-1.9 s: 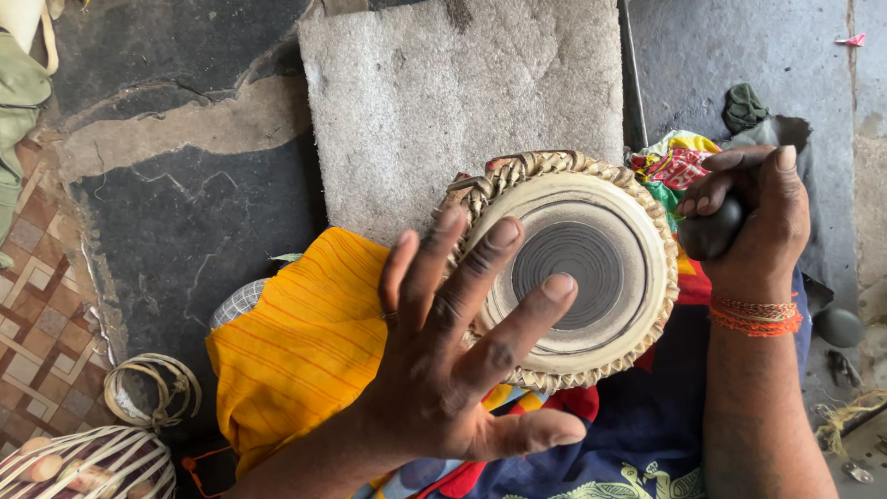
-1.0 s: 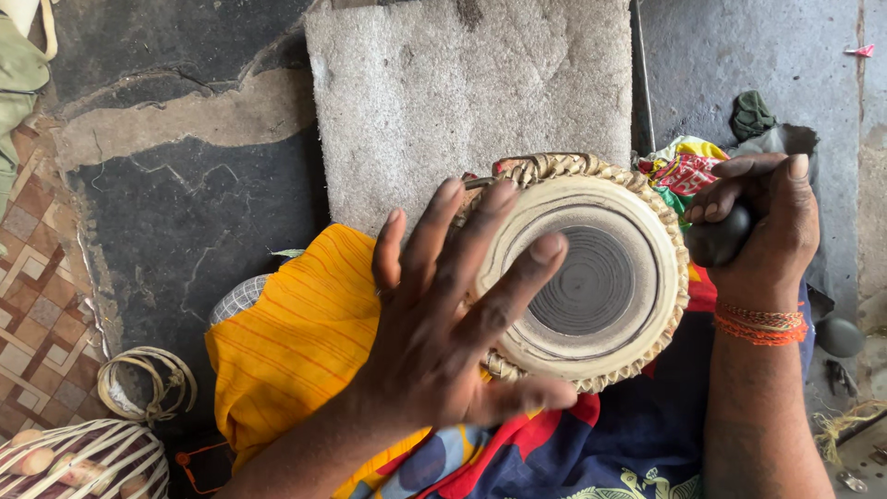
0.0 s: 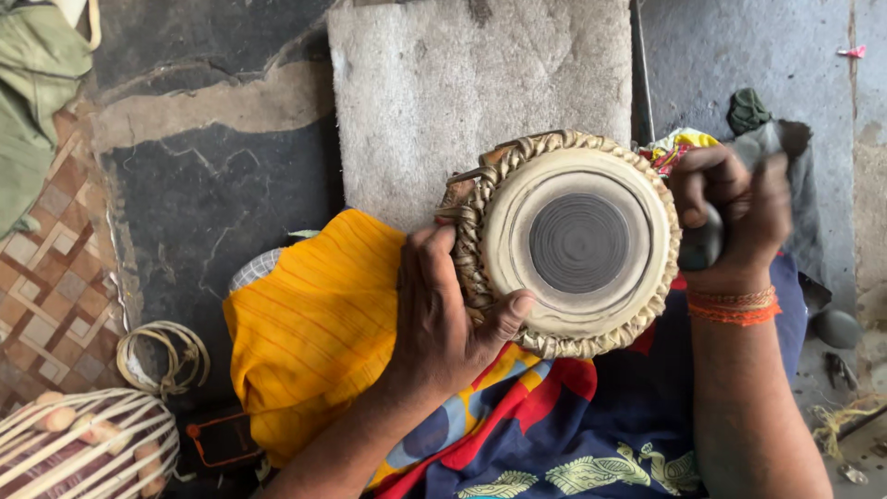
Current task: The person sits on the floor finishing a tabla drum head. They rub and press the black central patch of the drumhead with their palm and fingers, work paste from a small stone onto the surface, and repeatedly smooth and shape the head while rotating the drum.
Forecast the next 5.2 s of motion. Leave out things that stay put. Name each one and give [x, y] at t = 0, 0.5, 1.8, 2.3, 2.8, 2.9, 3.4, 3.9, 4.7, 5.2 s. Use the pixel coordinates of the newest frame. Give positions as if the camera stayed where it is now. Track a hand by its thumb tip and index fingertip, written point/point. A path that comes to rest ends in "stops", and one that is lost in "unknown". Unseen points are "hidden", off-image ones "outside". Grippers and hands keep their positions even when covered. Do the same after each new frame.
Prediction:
small tabla drum with black centre patch: [568, 244] [574, 236] [560, 237] [555, 237] [555, 234] stops
smooth black polishing stone: [700, 238] [702, 229] [681, 229] stops
left hand: [525, 309]/[458, 231] [541, 325]/[510, 179] [559, 333]/[544, 215] [568, 366]/[581, 273] [575, 381]/[592, 278] [571, 370]/[589, 277] [578, 390]/[598, 283] [577, 357]/[567, 227] [564, 339]/[550, 206] [575, 354]/[586, 251]
right hand: [771, 170]/[687, 187] [745, 175]/[682, 175] [716, 181]/[660, 178] [708, 181]/[655, 179] [701, 182]/[651, 180] [703, 180]/[653, 178] stops

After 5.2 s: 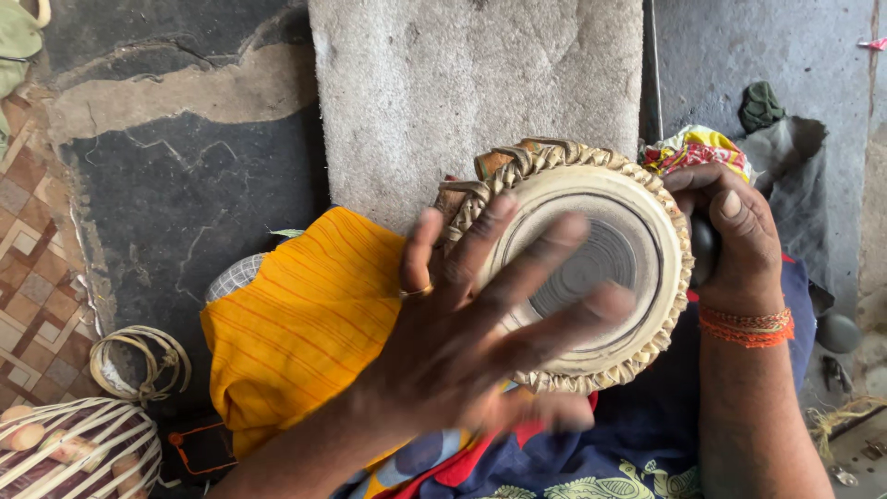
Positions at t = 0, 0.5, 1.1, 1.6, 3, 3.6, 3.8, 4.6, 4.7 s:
small tabla drum with black centre patch: [571, 263] [569, 279] [553, 302] [557, 282] [547, 276] [547, 276] [547, 276] [547, 276] [566, 272]
smooth black polishing stone: [703, 251] [759, 275] outside hidden hidden [377, 120] [408, 109] [399, 150] [398, 156]
left hand: [593, 424]/[610, 298] [572, 440]/[559, 361] [511, 495]/[514, 467] [554, 219]/[567, 183] [616, 224]/[609, 224] [386, 77]/[376, 66] [416, 105]/[409, 62] [579, 125]/[585, 94] [610, 145]/[621, 144]
right hand: [733, 197]/[674, 189] [842, 194]/[782, 218] [566, 384]/[572, 303] [679, 375]/[705, 311] [766, 256]/[786, 247] [834, 250]/[835, 244] [859, 256]/[841, 242] outside outside/[820, 339]

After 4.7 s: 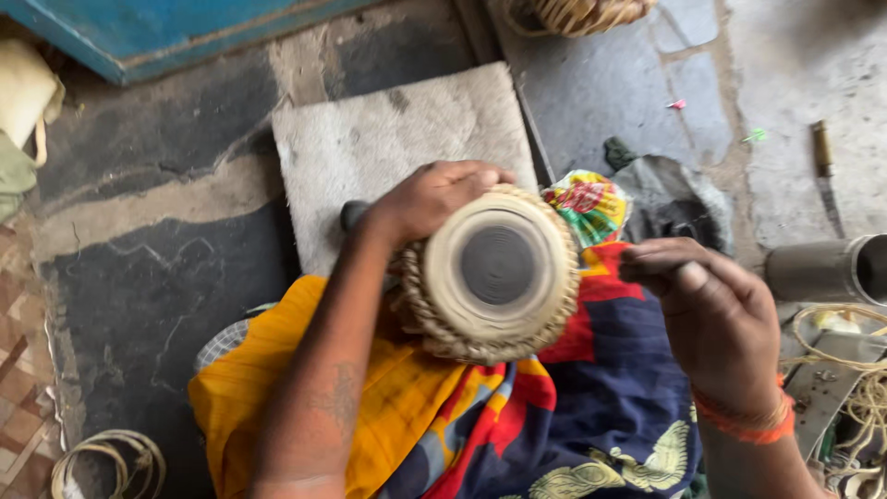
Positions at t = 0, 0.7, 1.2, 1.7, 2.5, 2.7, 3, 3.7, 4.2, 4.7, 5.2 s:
small tabla drum with black centre patch: [488, 273] [485, 280] [488, 285] [489, 284] [492, 297] [492, 297] [492, 298] [487, 293] [492, 299] [495, 301] [489, 290]
left hand: [495, 179]/[508, 182] [494, 184]/[511, 184] [494, 189]/[508, 185] [491, 186]/[504, 186] [502, 203]/[519, 203] [500, 203]/[517, 205] [500, 205]/[518, 207] [511, 200]/[506, 182] [508, 211]/[528, 207] [505, 213]/[523, 206] [506, 204]/[524, 192]
right hand: [690, 274]/[648, 269] [529, 315]/[506, 268] [522, 330]/[493, 281] [520, 331]/[489, 281] [521, 352]/[500, 296] [516, 363]/[497, 301] [518, 372]/[502, 306] [537, 329]/[533, 270] [512, 377]/[506, 303] [506, 377]/[501, 303] [522, 375]/[512, 296]

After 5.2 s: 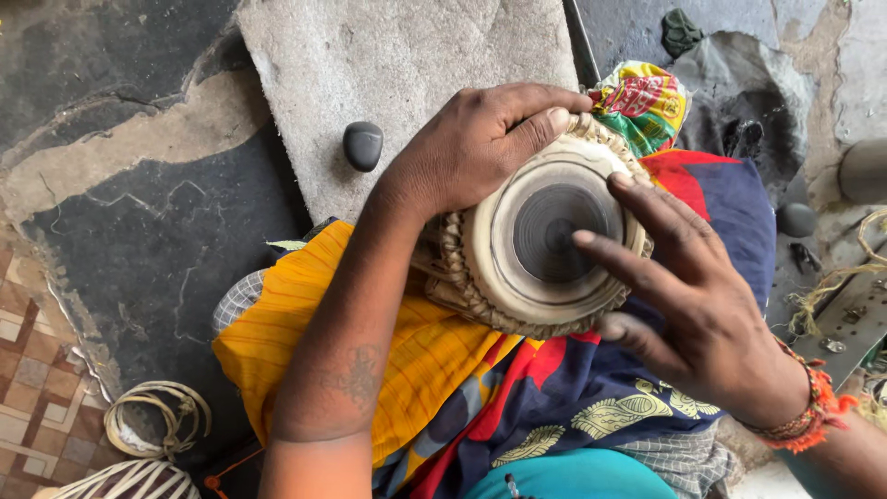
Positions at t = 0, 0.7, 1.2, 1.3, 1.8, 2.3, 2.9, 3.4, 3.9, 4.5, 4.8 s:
small tabla drum with black centre patch: [546, 230] [547, 231] [535, 218] [538, 224] [538, 232] [520, 229] [534, 242] [533, 245] [527, 231] [534, 237] [535, 240]
left hand: [566, 116]/[587, 96] [561, 122]/[579, 105] [514, 103]/[501, 83] [533, 110]/[512, 71] [550, 119]/[565, 107] [518, 90]/[485, 74] [550, 124]/[570, 119] [549, 126]/[565, 121] [555, 128]/[547, 104] [545, 125]/[567, 116] [547, 125]/[566, 118]
right hand: [592, 329]/[580, 239] [572, 320]/[569, 232] [598, 304]/[595, 224] [596, 301]/[593, 221] [566, 326]/[558, 235] [588, 301]/[592, 212] [562, 329]/[543, 247] [559, 331]/[543, 251] [585, 312]/[588, 227] [555, 326]/[534, 245] [563, 314]/[561, 233]

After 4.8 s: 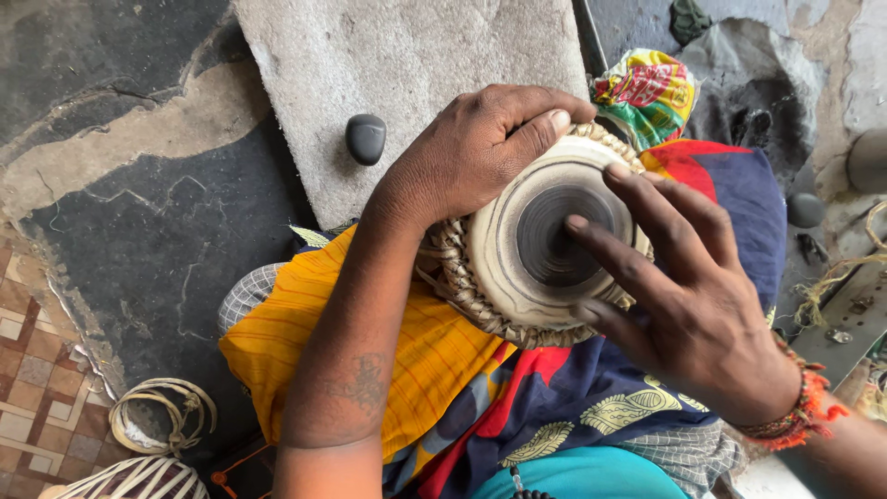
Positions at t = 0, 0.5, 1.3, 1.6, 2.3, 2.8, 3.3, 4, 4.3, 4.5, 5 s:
small tabla drum with black centre patch: [549, 236] [548, 216] [546, 224] [536, 210] [535, 218] [523, 210] [536, 240] [536, 238] [533, 240] [534, 239] [526, 231]
left hand: [562, 117]/[580, 109] [565, 86]/[544, 55] [553, 109]/[570, 101] [503, 79]/[500, 81] [550, 102]/[566, 94] [534, 89]/[550, 86] [566, 123]/[580, 115] [564, 123]/[578, 117] [560, 124]/[573, 119] [562, 122]/[575, 117] [556, 113]/[556, 104]
right hand: [579, 312]/[578, 229] [642, 202]/[658, 116] [577, 302]/[575, 223] [561, 273]/[573, 186] [563, 320]/[553, 235] [555, 301]/[556, 214] [604, 273]/[612, 193] [567, 321]/[550, 249] [578, 339]/[567, 259] [566, 348]/[551, 267] [557, 327]/[557, 248]

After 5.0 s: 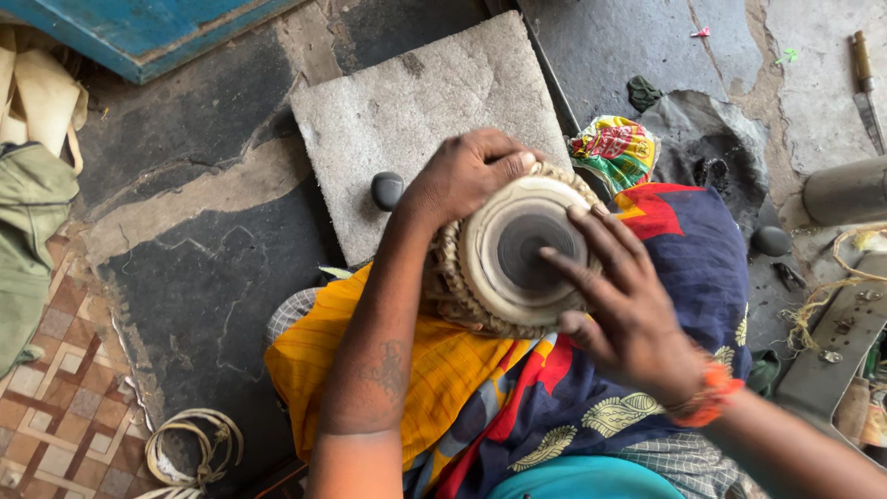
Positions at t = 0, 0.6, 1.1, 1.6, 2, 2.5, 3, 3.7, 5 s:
left hand: [534, 159]/[536, 154] [545, 172]/[555, 171] [542, 172]/[553, 169] [528, 156]/[530, 153] [544, 174]/[555, 166] [539, 171]/[553, 165] [537, 171]/[549, 165] [528, 163]/[544, 162] [533, 164]/[545, 159]
right hand: [545, 315]/[537, 248] [568, 315]/[552, 250] [552, 328]/[525, 261] [532, 312]/[528, 238] [579, 289]/[570, 227] [552, 326]/[542, 256] [545, 340]/[537, 265] [535, 313]/[534, 239] [553, 331]/[536, 257]

